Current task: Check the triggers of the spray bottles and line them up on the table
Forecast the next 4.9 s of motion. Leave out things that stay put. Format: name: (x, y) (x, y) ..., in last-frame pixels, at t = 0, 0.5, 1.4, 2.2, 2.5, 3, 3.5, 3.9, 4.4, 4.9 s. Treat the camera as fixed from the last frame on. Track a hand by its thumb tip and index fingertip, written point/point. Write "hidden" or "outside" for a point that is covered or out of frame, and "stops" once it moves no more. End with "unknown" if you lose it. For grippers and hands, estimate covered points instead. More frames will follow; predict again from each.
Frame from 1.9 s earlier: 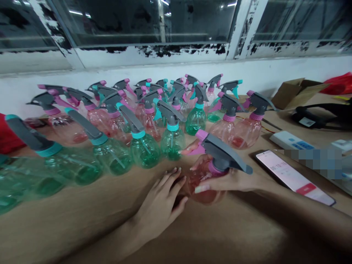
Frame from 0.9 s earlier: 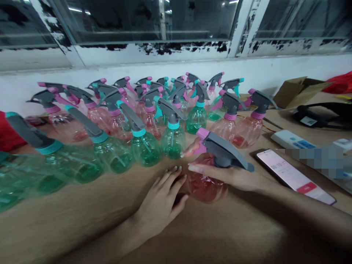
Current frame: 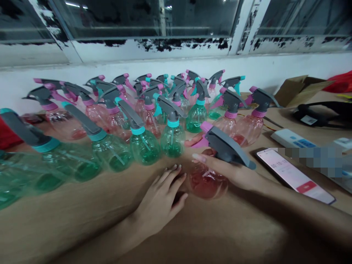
right hand: (196, 160)/(193, 153) (196, 159)/(191, 150) (196, 161)/(196, 154) (199, 150)/(208, 160) (198, 155)/(198, 157) (194, 159)/(193, 154) (196, 159)/(201, 159) (195, 156)/(193, 152) (201, 151)/(199, 149) (198, 153)/(191, 137)

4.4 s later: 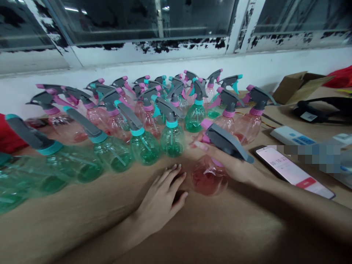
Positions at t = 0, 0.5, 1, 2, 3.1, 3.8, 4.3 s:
pink spray bottle with grey head: (213, 164) (212, 163) (212, 162) (212, 164) hidden (213, 155) (200, 130)
right hand: (199, 150)/(197, 148) (196, 152)/(189, 137) (197, 153)/(190, 137) (198, 148)/(196, 147) unknown

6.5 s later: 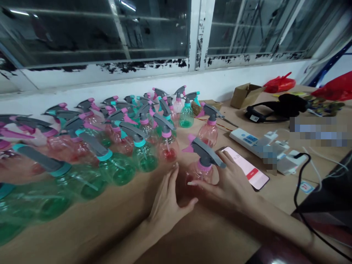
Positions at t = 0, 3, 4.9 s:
left hand: (190, 196)/(180, 167) (179, 210)/(179, 180) (180, 208)/(179, 181)

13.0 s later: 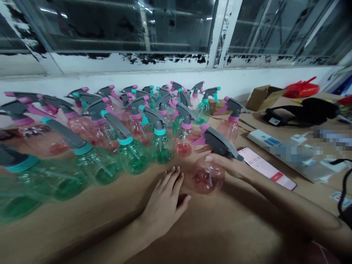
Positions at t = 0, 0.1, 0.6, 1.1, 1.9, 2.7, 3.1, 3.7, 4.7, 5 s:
pink spray bottle with grey head: hidden (212, 164) (214, 168) (219, 149) (207, 126) stops
pink spray bottle with grey head: (230, 123) (230, 123) (230, 123) (230, 123) (230, 123) (230, 123) (228, 122) (239, 155) (183, 197) (182, 192)
left hand: (188, 195)/(183, 176) (188, 195)/(183, 176) (187, 194)/(184, 176) (187, 194)/(183, 176) (183, 194)/(183, 173) (184, 195)/(183, 170) (184, 193)/(186, 171) (209, 195)/(207, 166) (192, 235)/(177, 185) (189, 231)/(175, 182)

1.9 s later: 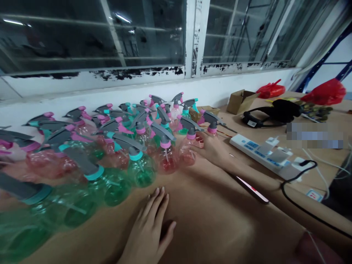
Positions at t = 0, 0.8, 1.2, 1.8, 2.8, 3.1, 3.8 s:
pink spray bottle with grey head: (211, 130) (211, 130) (209, 134) (220, 176) (162, 241) (162, 232) (152, 231)
left hand: (171, 221)/(169, 197) (171, 222)/(168, 194) (171, 220)/(171, 195) (196, 221)/(190, 188) outside/(160, 217) outside/(159, 213) (159, 260)/(150, 215)
right hand: (187, 146)/(193, 138) (218, 140)/(218, 141) (209, 129)/(209, 127) (223, 173)/(220, 165) outside/(115, 235) (128, 252)/(123, 225) (136, 231)/(128, 212)

